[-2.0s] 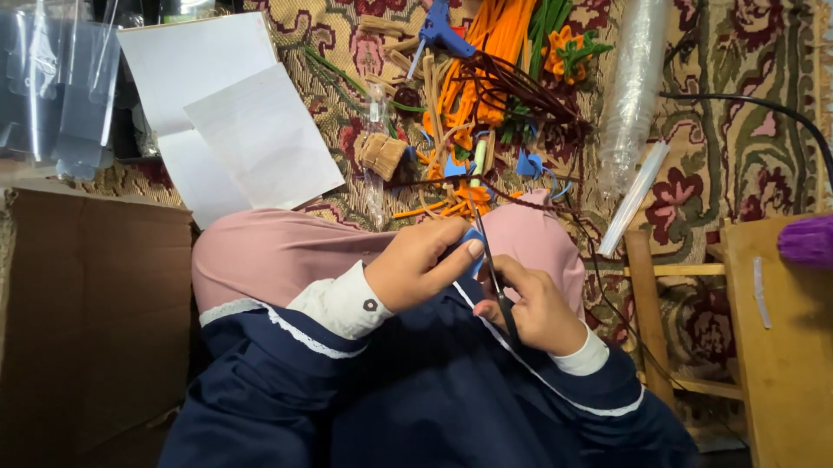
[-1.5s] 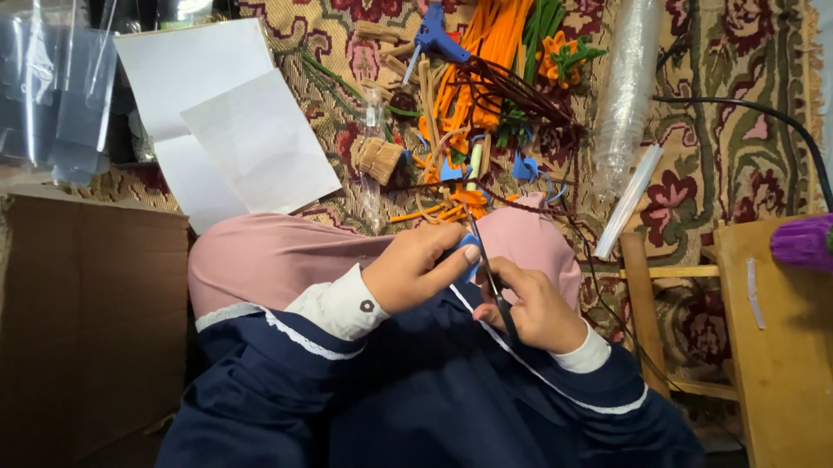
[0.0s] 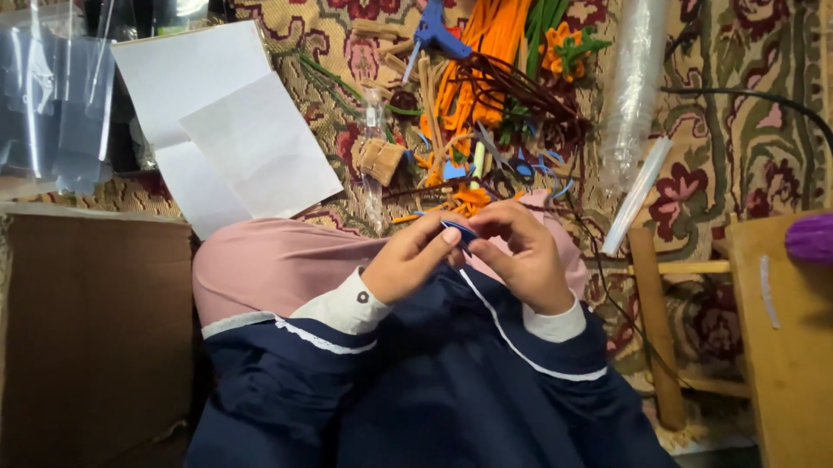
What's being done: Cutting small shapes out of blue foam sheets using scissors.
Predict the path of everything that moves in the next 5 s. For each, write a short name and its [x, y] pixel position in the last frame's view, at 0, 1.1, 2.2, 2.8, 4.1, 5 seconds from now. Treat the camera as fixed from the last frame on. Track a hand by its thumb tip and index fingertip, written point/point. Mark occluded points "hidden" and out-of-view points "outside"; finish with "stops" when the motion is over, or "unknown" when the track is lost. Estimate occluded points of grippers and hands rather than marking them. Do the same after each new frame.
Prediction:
blue foam circle: [459, 235] [487, 241] [486, 244] [467, 235] [485, 202] [480, 235]
small tan woven pot: [379, 160] [379, 160] [379, 160] [379, 160] [446, 184] [458, 220]
left hand: [454, 232]/[472, 220] [483, 274]/[485, 239] [473, 264]/[477, 230] [425, 226]/[446, 207] [439, 191]/[433, 163] [443, 233]/[446, 200]
right hand: [467, 245]/[471, 219] [472, 262]/[505, 219] [493, 259]/[504, 230] [491, 245]/[517, 211] [489, 211]/[496, 177] [485, 244]/[493, 211]

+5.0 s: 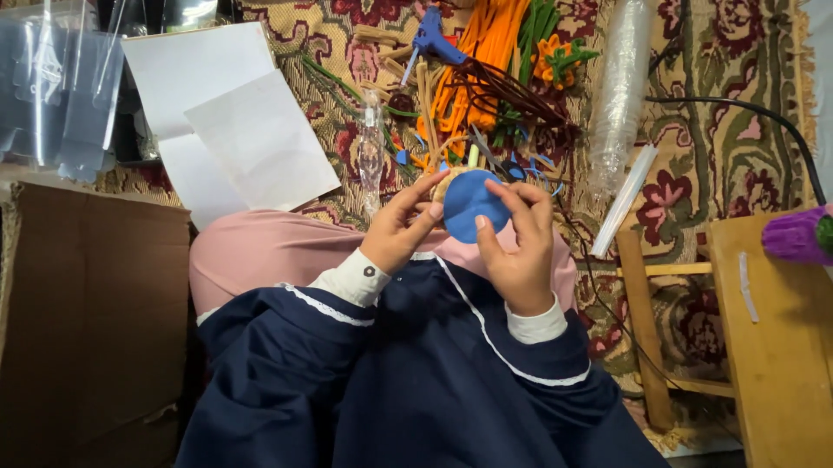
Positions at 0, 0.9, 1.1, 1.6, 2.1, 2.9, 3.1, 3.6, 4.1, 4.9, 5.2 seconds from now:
blue foam circle: [475, 207] [477, 210] [494, 200] [484, 212] [484, 219] [493, 219] [493, 217] [492, 218] [504, 214] [498, 221] [477, 205]
small tan woven pot: [454, 192] [457, 198] [446, 184] [403, 188] stops
left hand: [440, 210]/[443, 178] [444, 211]/[444, 176] [431, 187]/[429, 163] [466, 212]/[468, 185] [466, 209]/[471, 200] [462, 212]/[490, 189] [477, 214]/[481, 172] [487, 214]/[489, 189] [500, 217]/[504, 189] [495, 221]/[490, 216] [487, 209]/[485, 197]
right hand: [480, 217]/[489, 183] [483, 207]/[498, 180] [504, 207]/[521, 174] [496, 216]/[510, 183] [505, 220]/[511, 202] [501, 226]/[510, 201] [501, 223]/[510, 203] [506, 224]/[506, 210] [514, 224]/[536, 204] [513, 214]/[517, 209] [499, 212]/[497, 208]

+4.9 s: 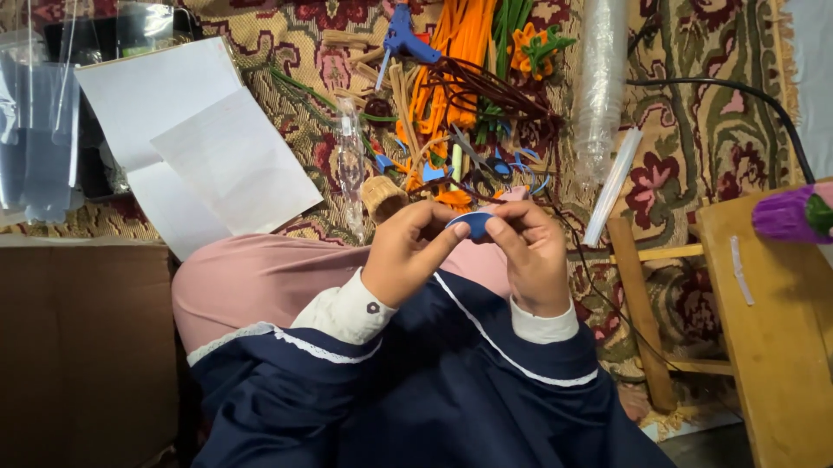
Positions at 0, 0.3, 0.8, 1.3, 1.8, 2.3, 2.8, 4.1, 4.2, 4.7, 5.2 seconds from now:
blue foam circle: [472, 226] [451, 211] [397, 195] [387, 186] [400, 192] [426, 206] [434, 201] [420, 196] [421, 196] [424, 195] [425, 190]
black-handled scissors: [474, 160] [474, 160] [474, 160] [468, 160] [503, 148] [495, 181] [511, 177] [448, 243] stops
left hand: [469, 227]/[464, 223] [460, 216]/[458, 202] [396, 196]/[402, 199] [386, 186]/[392, 188] [401, 198]/[403, 198] [429, 212]/[428, 200] [442, 216]/[437, 201] [426, 211]/[424, 195] [426, 210]/[425, 198] [428, 209]/[425, 202] [431, 201]/[426, 195]
right hand: [488, 217]/[491, 212] [474, 214]/[473, 210] [483, 160]/[489, 149] [483, 182]/[483, 160] [517, 180]/[528, 146] [454, 227]/[478, 182] [451, 213]/[484, 181] [442, 296]/[438, 263] [444, 295]/[438, 263] [439, 291]/[437, 271] [429, 279]/[436, 264]

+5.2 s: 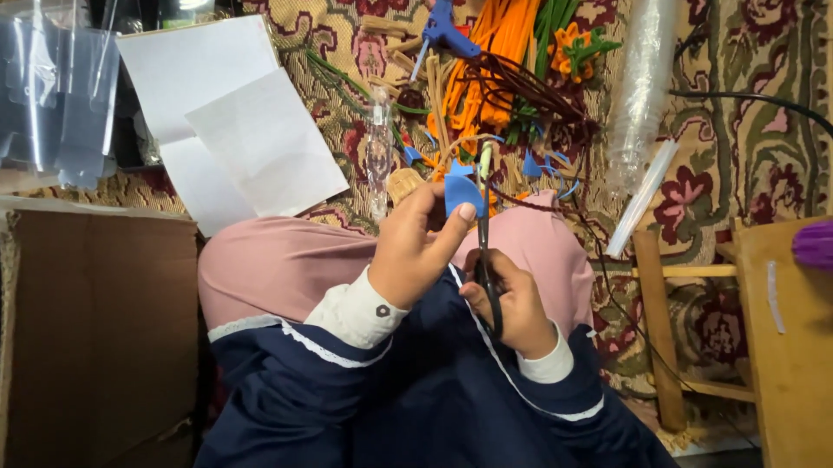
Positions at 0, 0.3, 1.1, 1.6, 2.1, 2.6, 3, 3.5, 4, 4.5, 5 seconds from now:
blue foam circle: [463, 195] [465, 195] [465, 194] [464, 199] [464, 196] [462, 195] [463, 198] [462, 203] [465, 210] stops
left hand: [469, 207]/[463, 201] [470, 206]/[461, 220] [472, 205]/[459, 219] [471, 208]/[460, 226] [471, 205]/[460, 223] [470, 206]/[461, 222] [470, 210]/[457, 226] [470, 215]/[453, 230] [472, 223]/[452, 238] [467, 228]/[452, 241] [477, 216]/[469, 232]
right hand: [456, 284]/[464, 269] [461, 281]/[466, 267] [458, 290]/[455, 271] [449, 285]/[449, 279] [449, 288]/[450, 271] [455, 289]/[448, 270] [459, 290]/[453, 274] [458, 291]/[453, 272] [463, 299]/[456, 272] [459, 303]/[462, 275] [453, 292]/[472, 265]

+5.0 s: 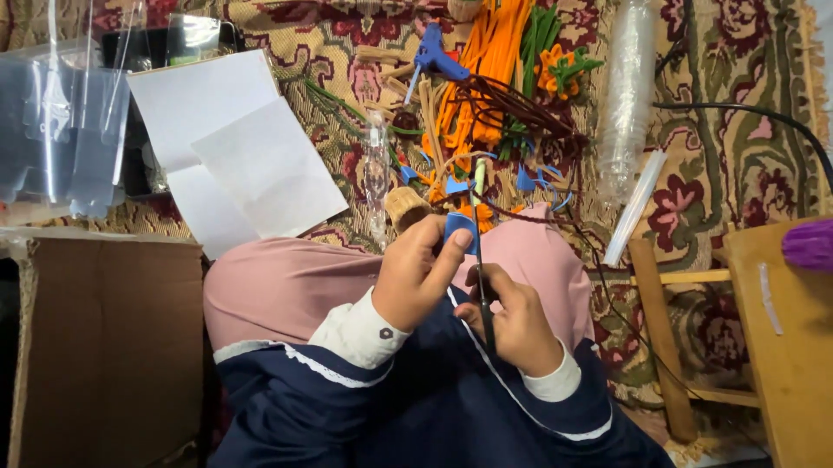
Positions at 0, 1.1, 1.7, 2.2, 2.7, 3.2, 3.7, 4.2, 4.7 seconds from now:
blue foam circle: [461, 230] [464, 239] [462, 241] [465, 246] [466, 251] [471, 251] [470, 259] [470, 268] [475, 271]
left hand: [468, 234]/[462, 250] [469, 245]/[457, 258] [468, 247]/[456, 259] [470, 255]/[460, 263] [471, 258]/[459, 264] [470, 251]/[469, 253] [469, 259]/[467, 260] [470, 267]/[466, 265] [474, 271]/[466, 272]
right hand: [450, 308]/[468, 281] [459, 319]/[466, 289] [462, 316]/[467, 289] [463, 315]/[473, 286] [467, 317]/[477, 286] [465, 318]/[477, 289] [469, 320]/[478, 290] [476, 333]/[484, 289] [478, 333]/[486, 290]

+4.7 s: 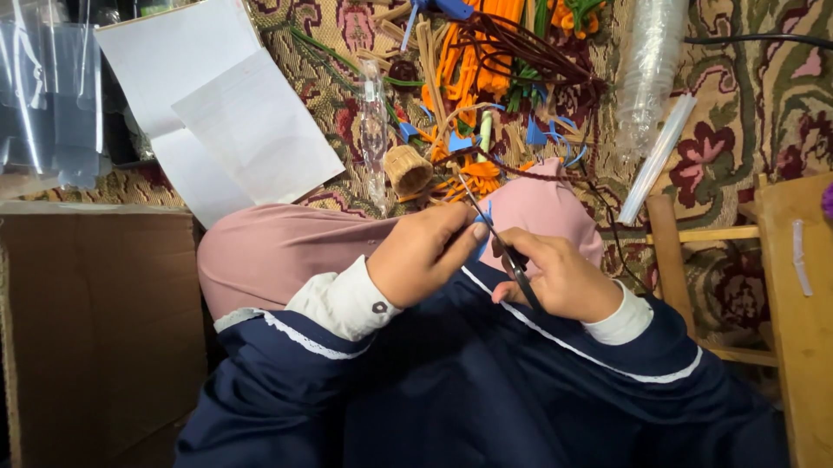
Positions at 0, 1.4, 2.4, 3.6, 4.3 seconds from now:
blue foam circle: [482, 231] [446, 212] [465, 232] [494, 162] [450, 182]
black-handled scissors: [500, 242] [519, 123] [493, 148] stops
small tan woven pot: [409, 170] [409, 170] [409, 170] [404, 168] [428, 174]
left hand: [481, 232]/[472, 232] [433, 204]/[453, 211] [443, 228]/[470, 201] [405, 149]/[407, 123] [427, 187]/[426, 152]
right hand: [486, 296]/[493, 250] [522, 157]/[531, 120] [487, 236]/[486, 217] [497, 186]/[497, 160] [455, 197]/[451, 170]

